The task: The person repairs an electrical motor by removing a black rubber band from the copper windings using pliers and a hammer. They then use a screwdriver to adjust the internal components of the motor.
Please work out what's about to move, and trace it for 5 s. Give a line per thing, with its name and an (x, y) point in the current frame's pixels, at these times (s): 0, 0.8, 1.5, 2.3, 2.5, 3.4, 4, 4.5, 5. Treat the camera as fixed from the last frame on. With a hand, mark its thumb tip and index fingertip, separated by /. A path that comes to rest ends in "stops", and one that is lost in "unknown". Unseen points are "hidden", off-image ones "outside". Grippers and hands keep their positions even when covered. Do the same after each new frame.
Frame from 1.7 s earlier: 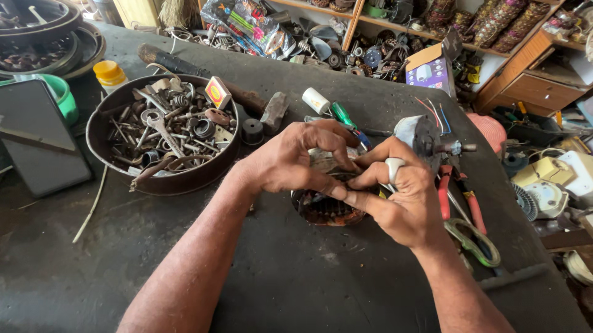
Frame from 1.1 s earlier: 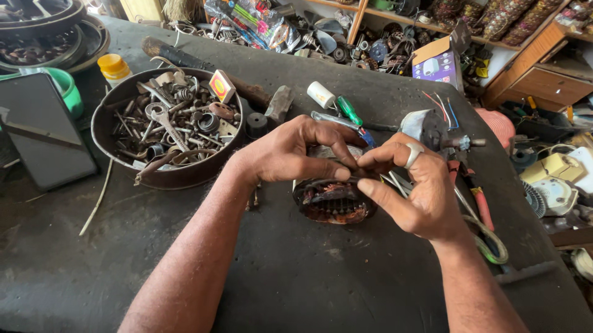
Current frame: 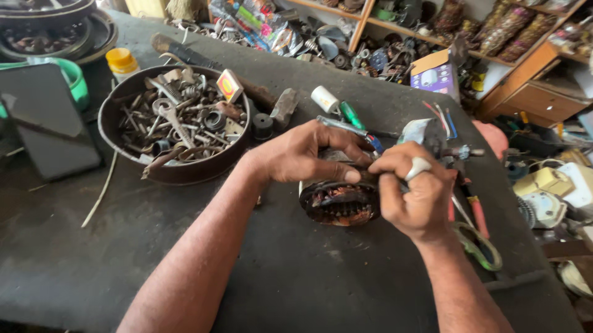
motor stator with copper windings: (340, 190) (346, 179) (346, 171) (347, 165) (346, 167) (333, 163) (332, 149) (327, 154) (317, 144)
red-handled pliers: (463, 194) (474, 193) (421, 158) (404, 159) (398, 165) (388, 157) hidden hidden hidden
left hand: (356, 183)/(368, 165) (335, 205)/(365, 137) (342, 174)/(353, 119) (340, 165)/(349, 117) (339, 164)/(345, 114) (327, 152)/(334, 116) (333, 146)/(335, 114) (342, 146)/(335, 137) (323, 121)/(324, 101)
right hand: (389, 162)/(378, 164) (457, 181)/(465, 175) (425, 174)/(410, 134) (412, 177)/(401, 137) (405, 175)/(396, 141) (401, 151)/(397, 124) (298, 136)/(297, 114) (285, 124)/(284, 99) (448, 117)/(461, 88)

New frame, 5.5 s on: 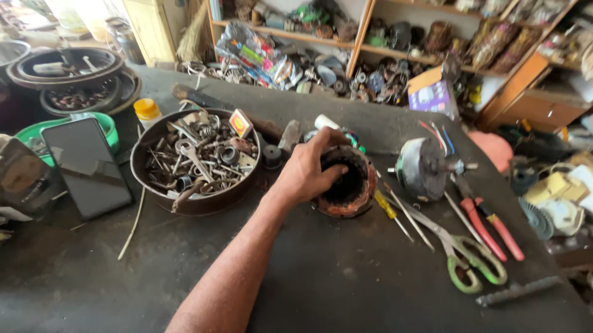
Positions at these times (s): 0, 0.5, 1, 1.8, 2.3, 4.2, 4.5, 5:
motor stator with copper windings: (344, 179) (341, 171) (340, 178) (351, 175) (349, 180) (338, 166) (339, 165) (333, 172)
left hand: (343, 170)/(343, 140) (330, 159)/(336, 127) (334, 162)/(344, 130) (340, 162)/(351, 130) (337, 166)/(348, 133) (325, 164)/(325, 126) (322, 163)/(320, 120) (333, 163)/(345, 112)
right hand: (453, 90)/(467, 59) (407, 118)/(414, 86) (362, 153)/(362, 146) (370, 159)/(369, 149) (373, 153)/(372, 147) (583, 145)/outside (398, 150)/(402, 136) (357, 168)/(361, 141)

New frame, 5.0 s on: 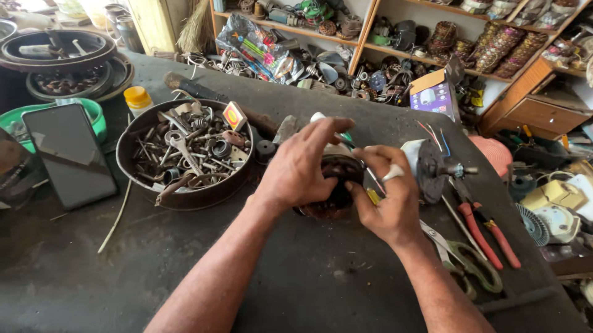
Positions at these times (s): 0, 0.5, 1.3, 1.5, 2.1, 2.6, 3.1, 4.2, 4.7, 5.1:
motor stator with copper windings: (332, 182) (339, 182) (341, 176) (345, 183) (342, 177) (340, 180) (340, 181) (347, 181) (347, 179) (339, 169)
left hand: (333, 173)/(349, 121) (324, 221)/(343, 141) (333, 202)/(343, 137) (339, 190)/(346, 137) (335, 163)/(330, 136) (342, 169)/(336, 154) (342, 162)/(332, 159) (351, 199)/(343, 139) (338, 188)/(342, 136) (325, 174)/(315, 133)
right hand: (357, 180)/(363, 152) (360, 201)/(370, 166) (355, 182)/(359, 175) (363, 169)/(365, 161) (355, 172)/(367, 151) (358, 171)/(372, 166) (360, 172)/(373, 171) (476, 167)/(481, 156) (458, 222)/(474, 184) (460, 215)/(466, 187)

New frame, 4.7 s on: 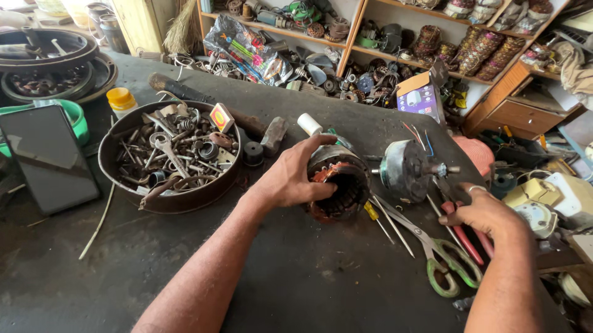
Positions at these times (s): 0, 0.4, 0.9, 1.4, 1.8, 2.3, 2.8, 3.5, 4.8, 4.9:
motor stator with copper windings: (335, 181) (329, 172) (328, 171) (343, 180) (344, 181) (340, 182) (333, 179) (334, 177) (345, 186) (343, 186)
red-handled pliers: (459, 217) (457, 220) (460, 218) (418, 177) (387, 169) (384, 167) (376, 179) (409, 156) (393, 182) (419, 176)
left hand: (327, 190)/(331, 139) (315, 177)/(305, 137) (314, 173)/(303, 136) (333, 198)/(340, 136) (334, 196)/(338, 137) (332, 194)/(330, 135) (321, 186)/(320, 136) (317, 185)/(315, 138) (326, 195)/(340, 140) (324, 197)/(340, 142)
right hand: (444, 223)/(459, 186) (446, 215)/(451, 188) (448, 208)/(457, 196) (422, 165)/(414, 153) (377, 187)/(379, 155) (379, 173)/(378, 141) (367, 180)/(359, 151) (384, 161)/(386, 146) (387, 190)/(386, 159) (399, 182)/(397, 162)

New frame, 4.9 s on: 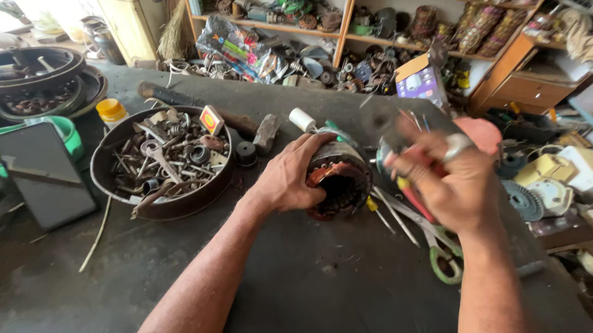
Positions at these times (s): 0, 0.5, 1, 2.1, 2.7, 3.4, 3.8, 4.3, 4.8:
motor stator with copper windings: (337, 179) (333, 183) (335, 183) (328, 171) (328, 175) (316, 177) (316, 179) (326, 179) (325, 177)
red-handled pliers: (408, 165) (367, 172) (381, 171) hidden (461, 205) stops
left hand: (319, 193)/(331, 135) (320, 193)/(332, 136) (318, 194)/(332, 137) (323, 156)/(327, 136) (328, 157)/(330, 142) (314, 151)/(309, 148) (294, 131)/(290, 121) (318, 133)/(319, 131) (313, 130)/(318, 134)
right hand: (392, 172)/(389, 151) (374, 183)/(363, 156) (386, 179)/(375, 153) (454, 141)/(456, 137) (339, 183)/(342, 145) (333, 192)/(330, 155) (330, 182)/(335, 157) (349, 160)/(352, 156) (356, 159)/(348, 149)

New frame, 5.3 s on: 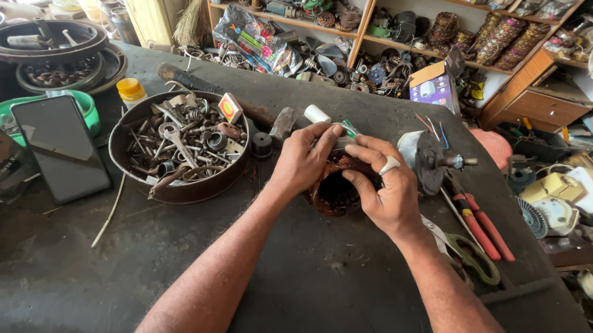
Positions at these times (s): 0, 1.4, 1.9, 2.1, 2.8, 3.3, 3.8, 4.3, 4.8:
motor stator with copper windings: (341, 178) (344, 167) (345, 162) (337, 157) (340, 161) (348, 160) (349, 159) (340, 154) (338, 162)
left hand: (338, 129)/(337, 128) (337, 149)/(339, 130) (337, 155)/(325, 131) (324, 146)/(314, 129) (332, 162)/(318, 132) (349, 170)/(326, 133) (345, 163)/(324, 132) (329, 149)/(315, 127) (323, 160)/(318, 132)
right hand: (345, 170)/(351, 147) (366, 152)/(363, 138) (385, 158)/(380, 143) (377, 176)/(371, 152) (365, 173)/(374, 144) (372, 165)/(377, 141) (371, 165)/(377, 141) (375, 160)/(371, 147) (388, 148)/(368, 158)

